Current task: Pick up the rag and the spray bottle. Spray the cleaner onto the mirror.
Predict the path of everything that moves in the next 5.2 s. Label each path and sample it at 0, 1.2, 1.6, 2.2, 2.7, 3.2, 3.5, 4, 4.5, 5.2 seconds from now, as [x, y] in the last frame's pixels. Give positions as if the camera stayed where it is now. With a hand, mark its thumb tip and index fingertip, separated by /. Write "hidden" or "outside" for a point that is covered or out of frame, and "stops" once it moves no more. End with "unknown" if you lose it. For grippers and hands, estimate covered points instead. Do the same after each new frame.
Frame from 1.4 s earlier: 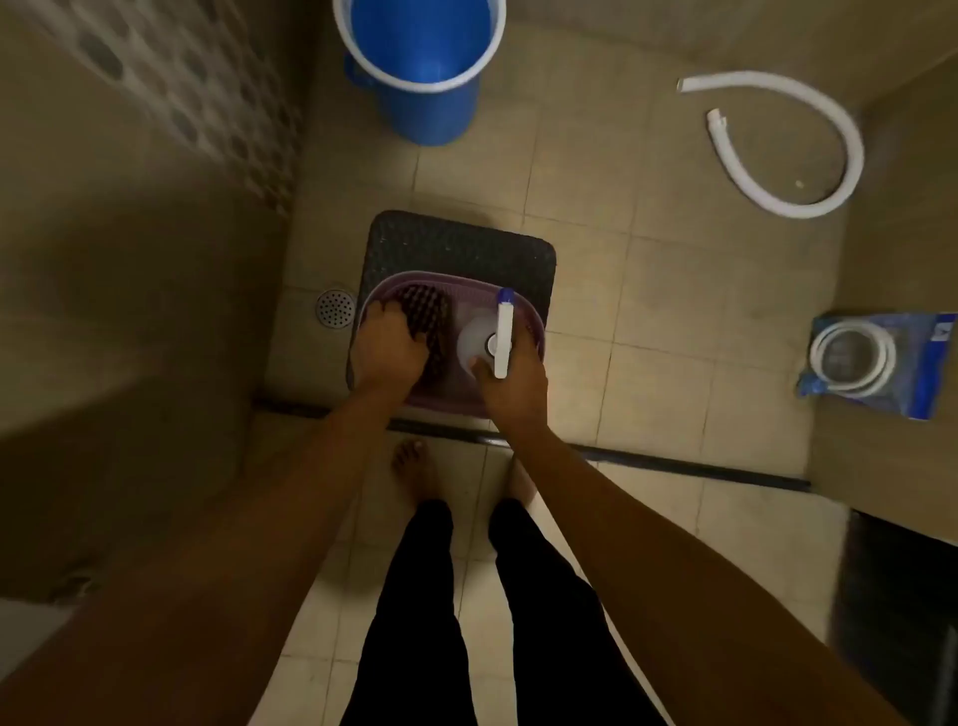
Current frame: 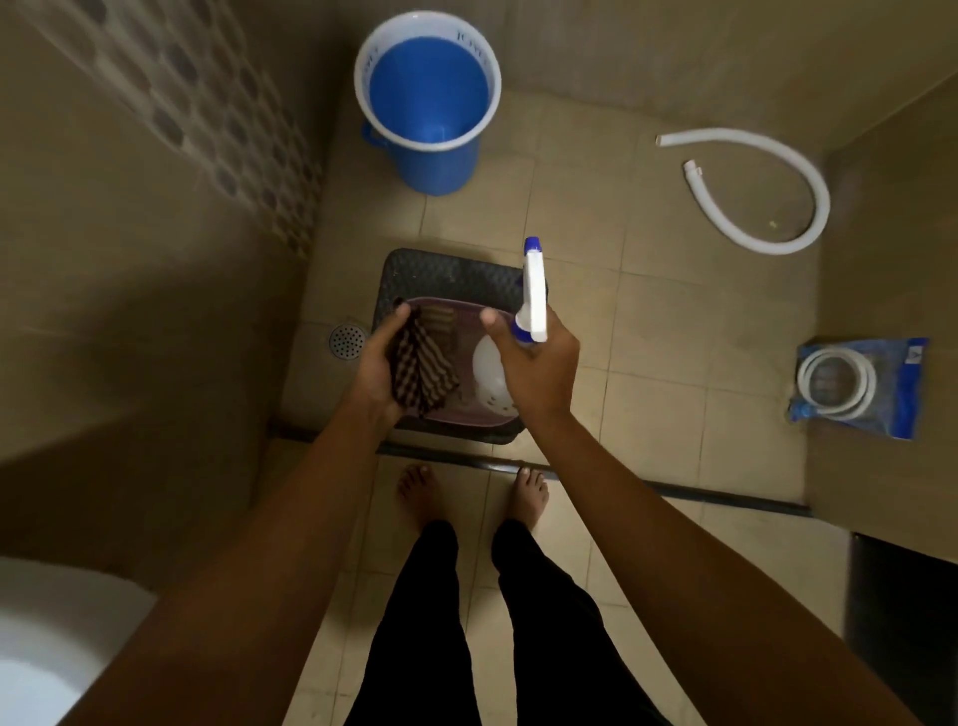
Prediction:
brown and purple checked rag: [422, 362] [250, 271] hidden hidden hidden hidden hidden hidden hidden hidden
white spray bottle with blue nozzle: [509, 352] [604, 389] outside hidden hidden hidden hidden hidden hidden hidden
left hand: [416, 312]/[441, 322] [188, 223]/[248, 177] unknown
right hand: [489, 316]/[510, 317] [557, 101]/[519, 110] unknown

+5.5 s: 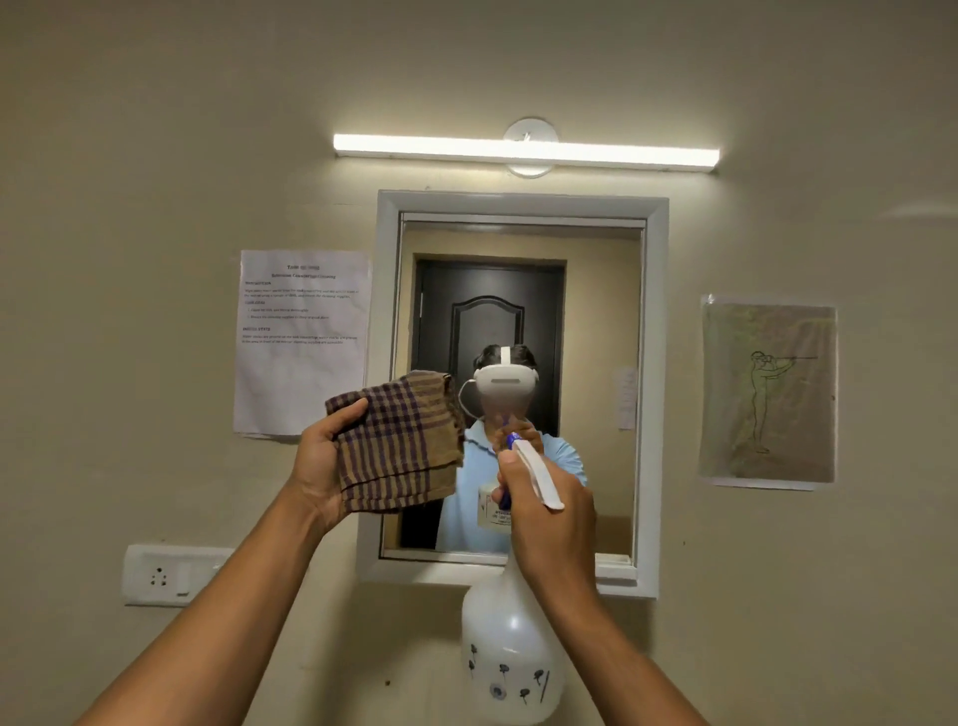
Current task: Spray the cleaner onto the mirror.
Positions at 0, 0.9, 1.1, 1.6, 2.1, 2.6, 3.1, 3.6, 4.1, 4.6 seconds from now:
brown and purple checked rag: [395, 443] [337, 435] [310, 444] [267, 466] [269, 485] [314, 488] [288, 504] [247, 520] [313, 538] [315, 559]
white spray bottle with blue nozzle: [515, 614] [637, 423] [596, 431] [446, 451] [481, 520] [621, 539] [533, 599] [423, 665] [594, 698] outside
left hand: [368, 405]/[402, 411] [309, 396]/[343, 398] [283, 406]/[322, 411] [239, 425]/[282, 427] [243, 445]/[285, 448] [289, 446]/[322, 457] [256, 462]/[295, 469] [215, 479]/[258, 482] [289, 493]/[320, 505] [290, 516]/[323, 527]
right hand: [510, 447]/[503, 475] [664, 285]/[638, 319] [611, 290]/[591, 327] [455, 299]/[444, 332] [493, 372]/[484, 393] [644, 388]/[624, 423] [538, 438]/[532, 456] [431, 489]/[427, 523] [607, 526]/[595, 562] [574, 590]/[569, 622]

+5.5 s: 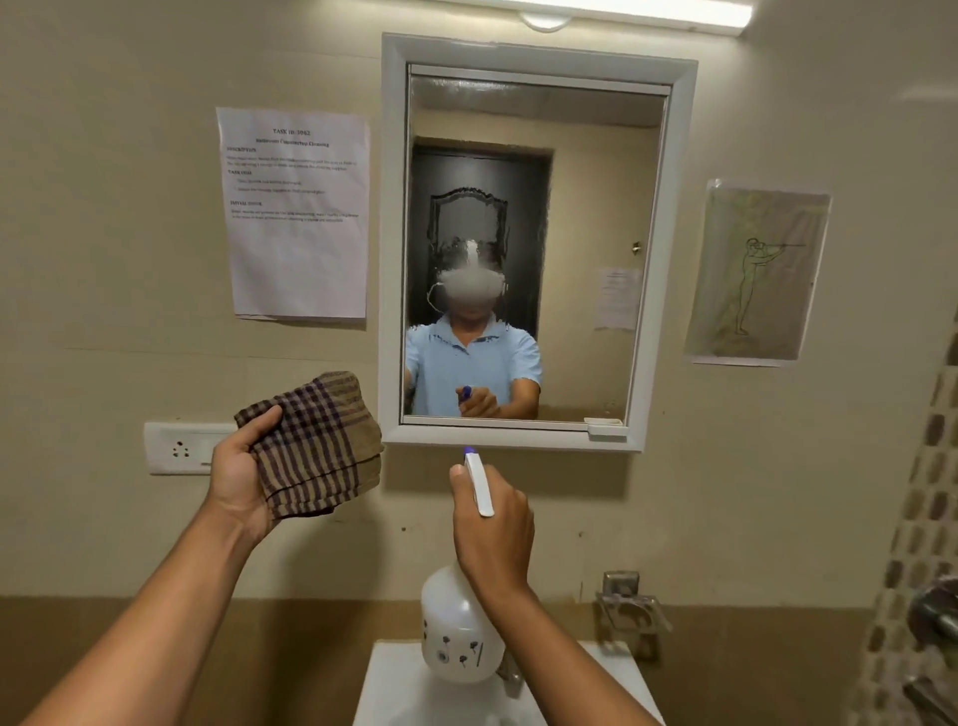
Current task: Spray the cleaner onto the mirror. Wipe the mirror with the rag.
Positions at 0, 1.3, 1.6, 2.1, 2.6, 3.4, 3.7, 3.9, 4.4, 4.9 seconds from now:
brown and purple checked rag: [311, 446] [860, 653] outside outside outside outside outside outside outside outside
white spray bottle with blue nozzle: [464, 599] outside outside outside outside outside outside outside outside outside
left hand: [277, 410]/[316, 410] [824, 610]/[869, 625] [920, 699]/outside outside outside outside outside outside outside outside
right hand: [458, 465]/[462, 501] outside outside outside outside outside outside outside outside outside

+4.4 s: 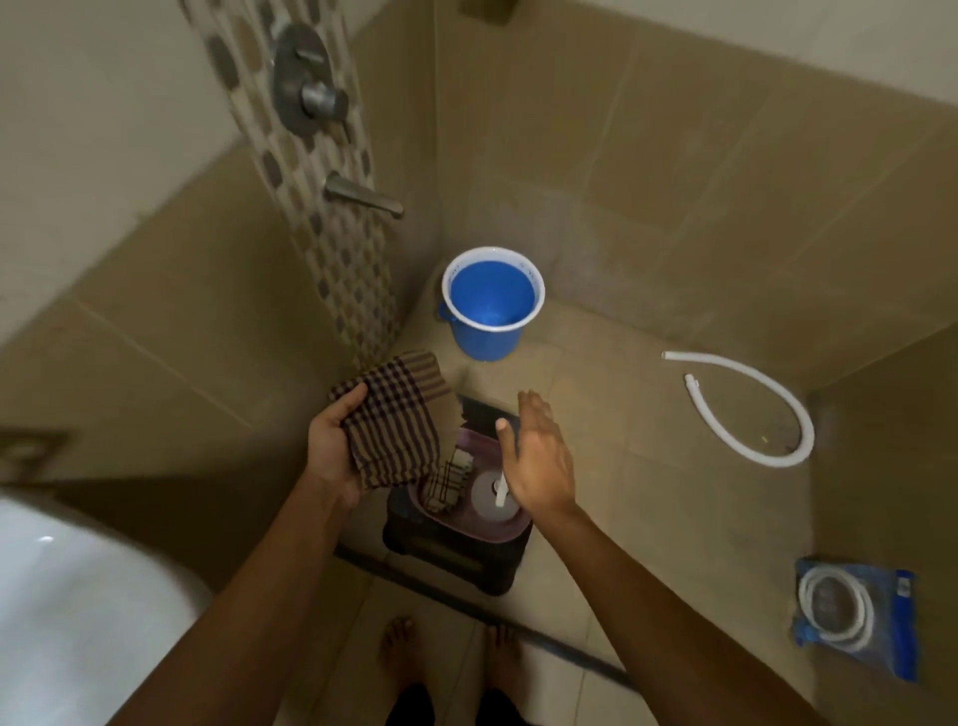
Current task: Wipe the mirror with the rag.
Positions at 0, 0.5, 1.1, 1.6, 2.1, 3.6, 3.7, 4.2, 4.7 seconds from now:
brown and purple checked rag: [398, 419] [259, 470] outside hidden hidden hidden hidden hidden hidden
left hand: [368, 389]/[406, 386] [202, 450]/[254, 422] outside unknown
right hand: [503, 421]/[525, 394] [395, 420]/[402, 375] outside unknown

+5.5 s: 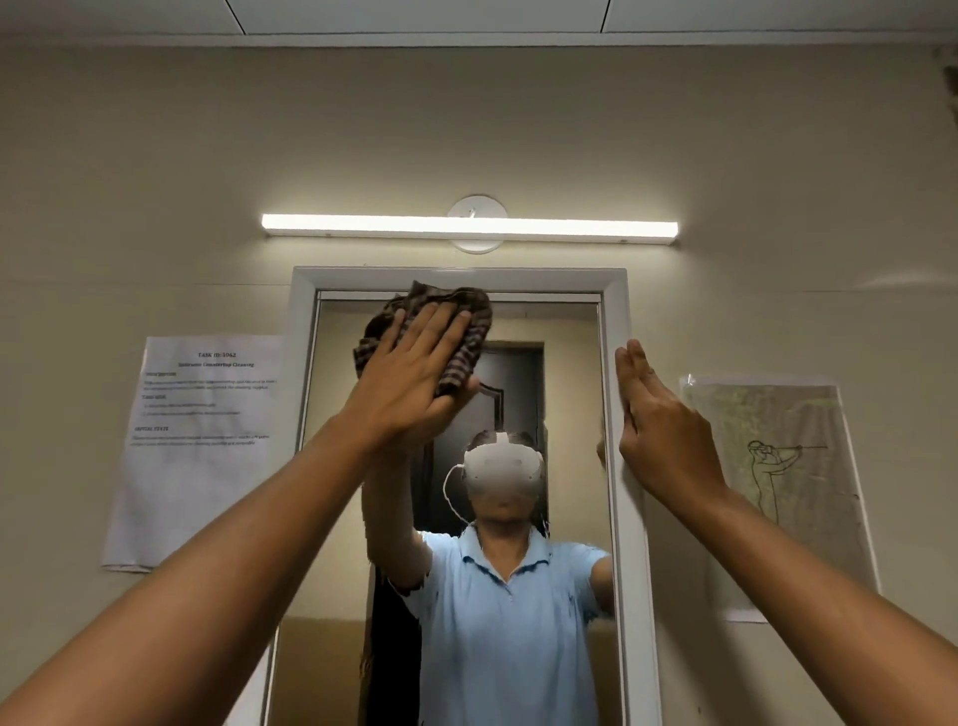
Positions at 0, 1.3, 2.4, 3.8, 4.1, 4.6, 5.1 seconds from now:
brown and purple checked rag: [428, 341] [502, 337] [562, 511] [362, 465] [479, 444] [565, 484] [499, 503]
left hand: [477, 375]/[463, 310] [574, 370]/[538, 302] [617, 572]/[594, 490] [438, 498]/[399, 428] [560, 491]/[515, 411] [625, 538]/[602, 461] [544, 557]/[534, 480]
right hand: [639, 415]/[622, 346] [648, 432]/[621, 358] [648, 464]/[627, 388] [622, 453]/[626, 392] [631, 453]/[627, 391] [646, 471]/[632, 412] [631, 517]/[629, 437]

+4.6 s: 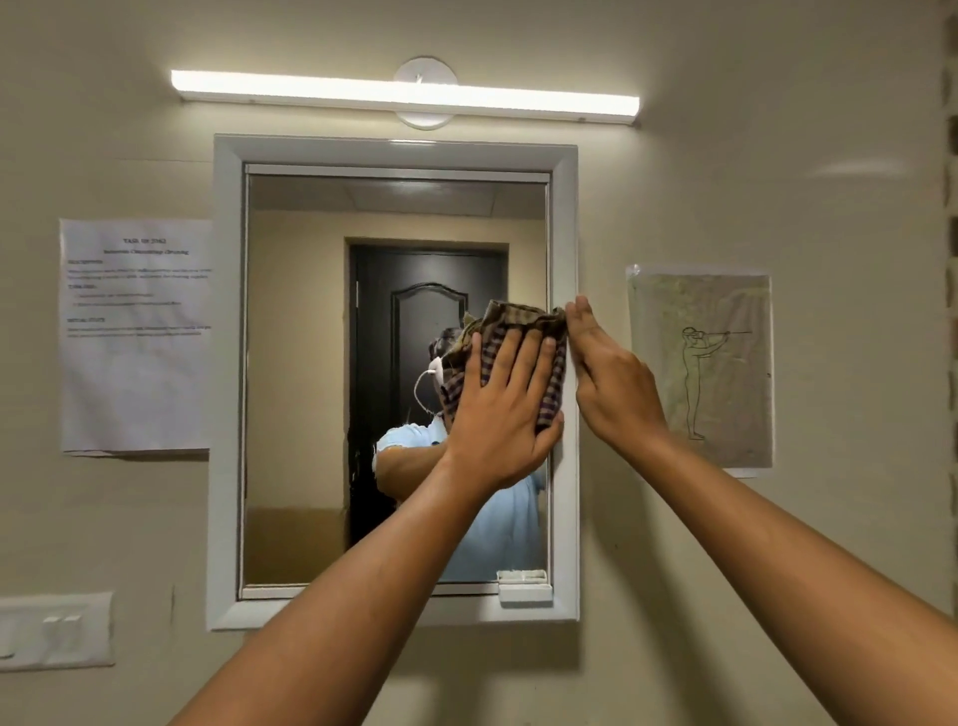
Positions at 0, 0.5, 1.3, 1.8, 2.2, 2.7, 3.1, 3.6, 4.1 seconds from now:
brown and purple checked rag: [507, 364] [446, 382] [285, 420] [440, 405] [500, 417] [498, 460] [504, 498] [509, 510] [497, 518]
left hand: [559, 408]/[542, 342] [486, 427]/[479, 361] [351, 449]/[320, 385] [500, 434]/[473, 373] [543, 446]/[539, 385] [537, 493]/[534, 431] [538, 550]/[541, 483] [554, 560]/[542, 487] [528, 558]/[534, 497]
right hand: [580, 349]/[571, 293] [565, 391]/[567, 318] [550, 395]/[562, 324] [589, 433]/[569, 353] [588, 433]/[569, 361] [591, 453]/[570, 377] [590, 463]/[568, 386] [595, 473]/[569, 391] [585, 474]/[566, 394]

